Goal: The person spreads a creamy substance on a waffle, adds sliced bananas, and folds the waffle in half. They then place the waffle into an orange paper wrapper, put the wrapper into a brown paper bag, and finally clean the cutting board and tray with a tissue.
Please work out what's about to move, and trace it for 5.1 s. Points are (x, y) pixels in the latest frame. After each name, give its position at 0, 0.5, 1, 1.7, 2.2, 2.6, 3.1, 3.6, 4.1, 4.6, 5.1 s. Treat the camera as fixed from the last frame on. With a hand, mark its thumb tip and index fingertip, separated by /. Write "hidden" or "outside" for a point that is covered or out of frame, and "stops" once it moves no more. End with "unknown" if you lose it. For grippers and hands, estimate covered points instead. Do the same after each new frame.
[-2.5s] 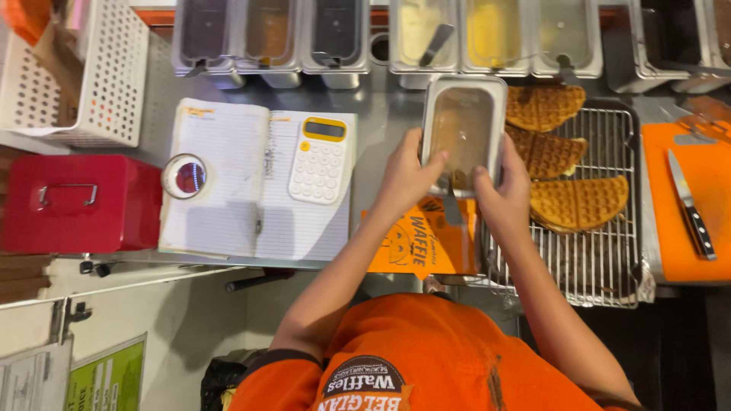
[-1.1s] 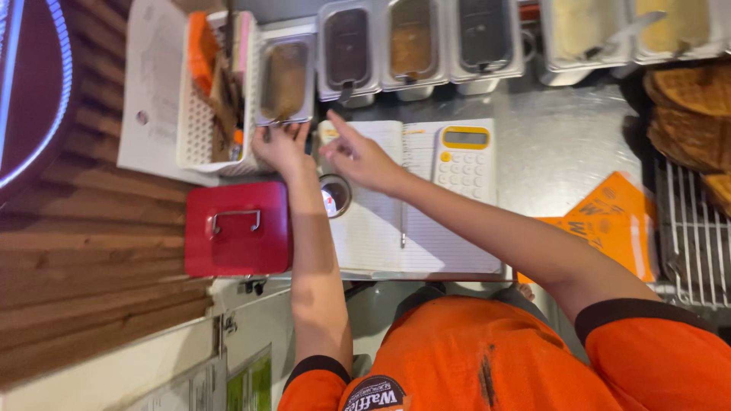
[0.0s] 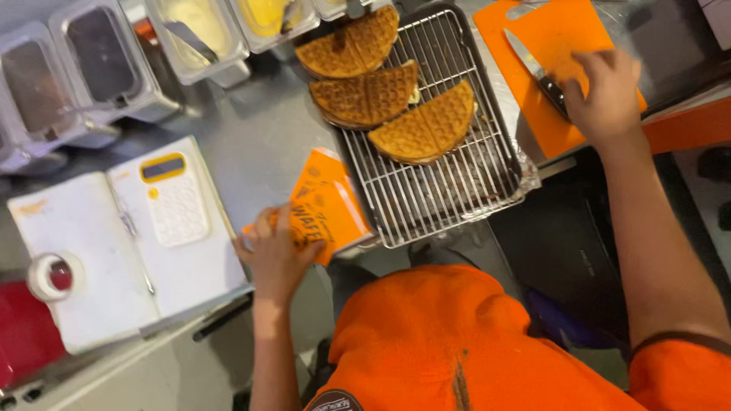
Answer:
metal tongs: hidden outside (510, 145) (481, 239) (493, 243) (503, 226) (494, 136) (497, 172) (487, 178) (478, 219) (478, 228)
folded golden waffle: (425, 128) (425, 128) (425, 128) (425, 128) (425, 128) (425, 128) (433, 133) (438, 163) (456, 134) (444, 163) (436, 170)
orange paper waffle wrapper: (320, 211) (300, 214) (351, 195) (432, 237) (416, 220) (407, 177) (334, 176) (332, 172) (377, 160) (383, 199) (389, 212)
left hand: (324, 244)/(288, 202) (284, 218)/(273, 210) (327, 202)/(321, 175) (412, 226)/(416, 215) (426, 291)/(334, 166) (394, 177)/(357, 124) (306, 173)/(268, 135) (287, 173)/(258, 139) (360, 182)/(373, 166) (328, 197)/(336, 185) (361, 214)/(352, 192)
right hand: (573, 80)/(578, 57) (593, 19)/outside (572, 172)/(572, 150) (489, 244)/(475, 227) (485, 251)/(466, 254) (523, 233)/(499, 233) (527, 140)/(527, 156) (538, 183)/(527, 194) (512, 201)/(498, 200) (495, 232)/(483, 227) (488, 241)/(478, 235)

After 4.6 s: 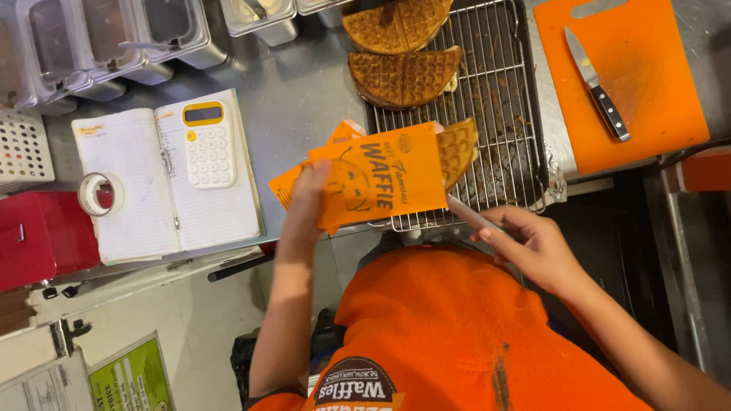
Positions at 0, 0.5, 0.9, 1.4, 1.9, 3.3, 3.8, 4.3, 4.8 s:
metal tongs: (468, 215) (465, 224) (461, 222) (471, 124) (458, 108) (565, 203) (541, 224) (531, 215) (505, 229)
folded golden waffle: (457, 151) (446, 155) (428, 163) (335, 97) (345, 91) stops
folded dark brown waffle: (403, 78) (403, 78) (403, 78) (403, 78) (412, 77) (543, 155) (505, 187) (518, 179) (513, 173)
orange paper waffle wrapper: (379, 175) (380, 189) (360, 178) (282, 114) (282, 94) (306, 122) stops
orange paper waffle wrapper: (326, 155) (326, 155) (326, 155) (326, 155) (326, 155) (408, 147) (415, 130) (432, 141) (461, 171)
left hand: (325, 162)/(338, 152) (353, 186)/(351, 162) (341, 170)/(333, 141) (265, 113)/(260, 92) (267, 98)/(216, 72) (457, 175)/(432, 154) (440, 165)/(433, 166) (462, 177)/(456, 181) (444, 180)/(424, 154)
right hand: (485, 232)/(476, 225) (476, 239)/(469, 231) (478, 237)/(471, 234) (500, 141)/(489, 150) (485, 133)/(480, 135) (585, 237)/(577, 225) (571, 258)/(560, 246) (550, 250)/(538, 244) (509, 237)/(498, 230)

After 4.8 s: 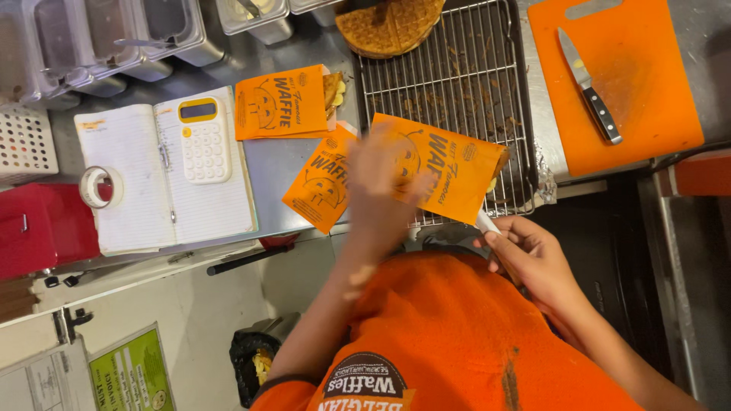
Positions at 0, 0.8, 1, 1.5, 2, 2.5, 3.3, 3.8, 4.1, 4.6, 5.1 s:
metal tongs: (488, 226) (442, 78) (436, 66) (495, 141) (545, 194) (535, 212) (512, 225) (509, 221) (509, 213) (482, 215) (477, 223)
folded dark brown waffle: (498, 171) (313, 80) stops
folded golden waffle: (389, 27) (385, 22) (392, 24) (460, 85) (524, 126) (510, 150) (485, 171) (482, 172) (478, 160) (483, 156) (473, 161)
orange paper waffle wrapper: (440, 168) (264, 93) (269, 97) stops
orange paper waffle wrapper: (321, 185) (321, 185) (321, 185) (319, 206) (383, 169) (381, 166) (379, 164) (376, 151) (379, 150) (389, 157) (388, 165)
left hand: (423, 177)/(403, 151) (232, 103)/(205, 95) (279, 144)/(275, 137) (300, 204)/(299, 197) (414, 153)/(395, 143) (437, 185)/(413, 160) (424, 183)/(417, 183) (426, 173)/(414, 173) (422, 173)/(414, 171) (453, 162)/(445, 160) (447, 167)/(439, 167)
right hand: (491, 234)/(481, 227) (458, 88)/(452, 95) (448, 79)/(447, 88) (513, 174)/(509, 171) (554, 227)/(548, 220) (549, 247)/(544, 240) (531, 260)/(523, 254) (526, 253)/(518, 254) (529, 240)/(518, 242) (494, 247)/(487, 245) (491, 248)/(485, 249)

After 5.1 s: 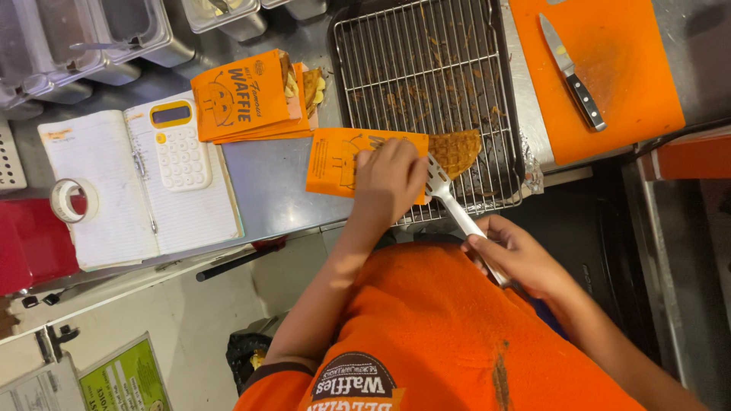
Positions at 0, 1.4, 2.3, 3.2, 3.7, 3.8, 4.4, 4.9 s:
metal tongs: (459, 215) (460, 225) (398, 102) (395, 108) stops
folded golden waffle: (314, 88) (314, 88) (314, 88) (300, 174) (303, 183) (306, 182) hidden hidden
folded dark brown waffle: (290, 82) (290, 82) hidden (231, 152) (232, 170) (237, 171) hidden hidden
folded golden waffle: (452, 152) (418, 194) hidden (202, 116) (193, 150) (201, 155) (300, 119) hidden
orange paper waffle wrapper: (271, 131) (271, 131) (271, 131) (265, 192) (260, 202) (262, 202) hidden hidden
orange paper waffle wrapper: (241, 96) (241, 96) (241, 96) (215, 168) (221, 184) (227, 185) hidden hidden
orange paper waffle wrapper: (363, 163) (361, 202) (242, 93) (323, 122) (313, 139) (316, 141) (344, 140) (356, 126)
left hand: (424, 160)/(416, 161) (320, 194)/(319, 168) (198, 108)/(164, 59) (197, 205)/(180, 124) (217, 214)/(163, 139) (225, 212)/(184, 144) (272, 161)/(302, 118) (270, 141)/(249, 86)
right hand: (475, 239)/(470, 240) (486, 246)/(475, 237) (424, 148)/(439, 104) (204, 202)/(233, 153) (212, 210)/(223, 131) (211, 214)/(220, 130) (275, 205)/(283, 182) (278, 180)/(276, 186)

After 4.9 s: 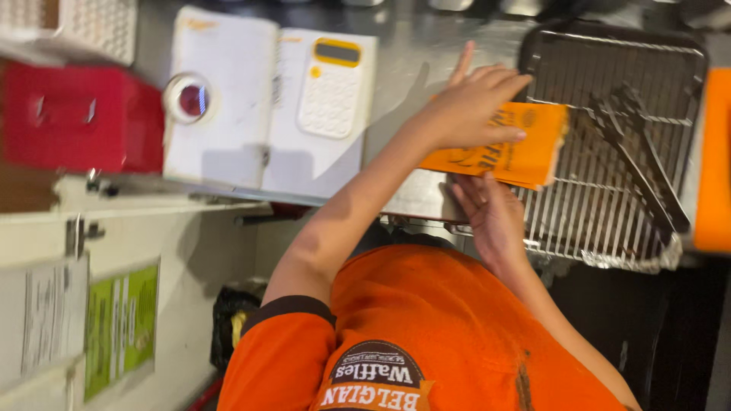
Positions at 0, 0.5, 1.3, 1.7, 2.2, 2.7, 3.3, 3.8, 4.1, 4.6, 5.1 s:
orange paper waffle wrapper: (503, 146) (489, 123) stops
left hand: (520, 137)/(525, 76) (256, 112)/(246, 92) outside outside outside outside outside outside outside outside outside
right hand: (492, 175)/(476, 177) (410, 176)/(404, 179) (376, 121)/(357, 129) (421, 131)/(402, 135) (410, 146)/(393, 153) (383, 141)/(370, 152) (356, 135)/(345, 148) (323, 117)/(315, 127) (325, 120)/(317, 131) (325, 126)/(316, 136) (303, 102)/(296, 114)

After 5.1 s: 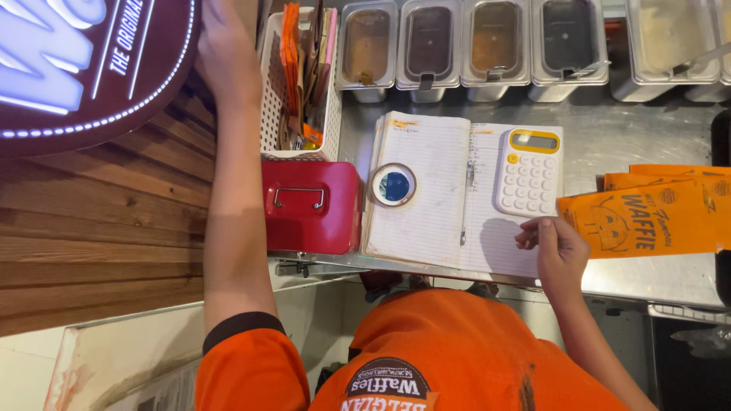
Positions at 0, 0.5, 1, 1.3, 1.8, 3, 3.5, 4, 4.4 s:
orange paper waffle wrapper: (680, 170) (680, 170) (680, 170) (680, 170) (680, 170) (680, 170) (680, 170) outside outside
orange paper waffle wrapper: (645, 180) (645, 180) (645, 180) (645, 180) (645, 180) (645, 180) (645, 180) outside outside
orange paper waffle wrapper: (630, 219) (630, 219) (630, 219) (630, 219) (630, 219) (630, 219) (630, 219) (579, 255) (596, 246)
brown paper bag: (246, 17) (464, 133) (582, 224) outside outside outside (686, 318) (631, 280) (646, 271)
left hand: (229, 8)/outside (483, 205)/(511, 179) (592, 327)/(638, 277) outside outside outside (670, 266)/(666, 272) (582, 218)/(585, 226) (601, 202)/(603, 213)
right hand: (545, 220)/(527, 229) (564, 253)/(539, 188) (704, 272)/(611, 237) outside outside outside outside (676, 289)/(673, 295) (684, 271)/(722, 272)

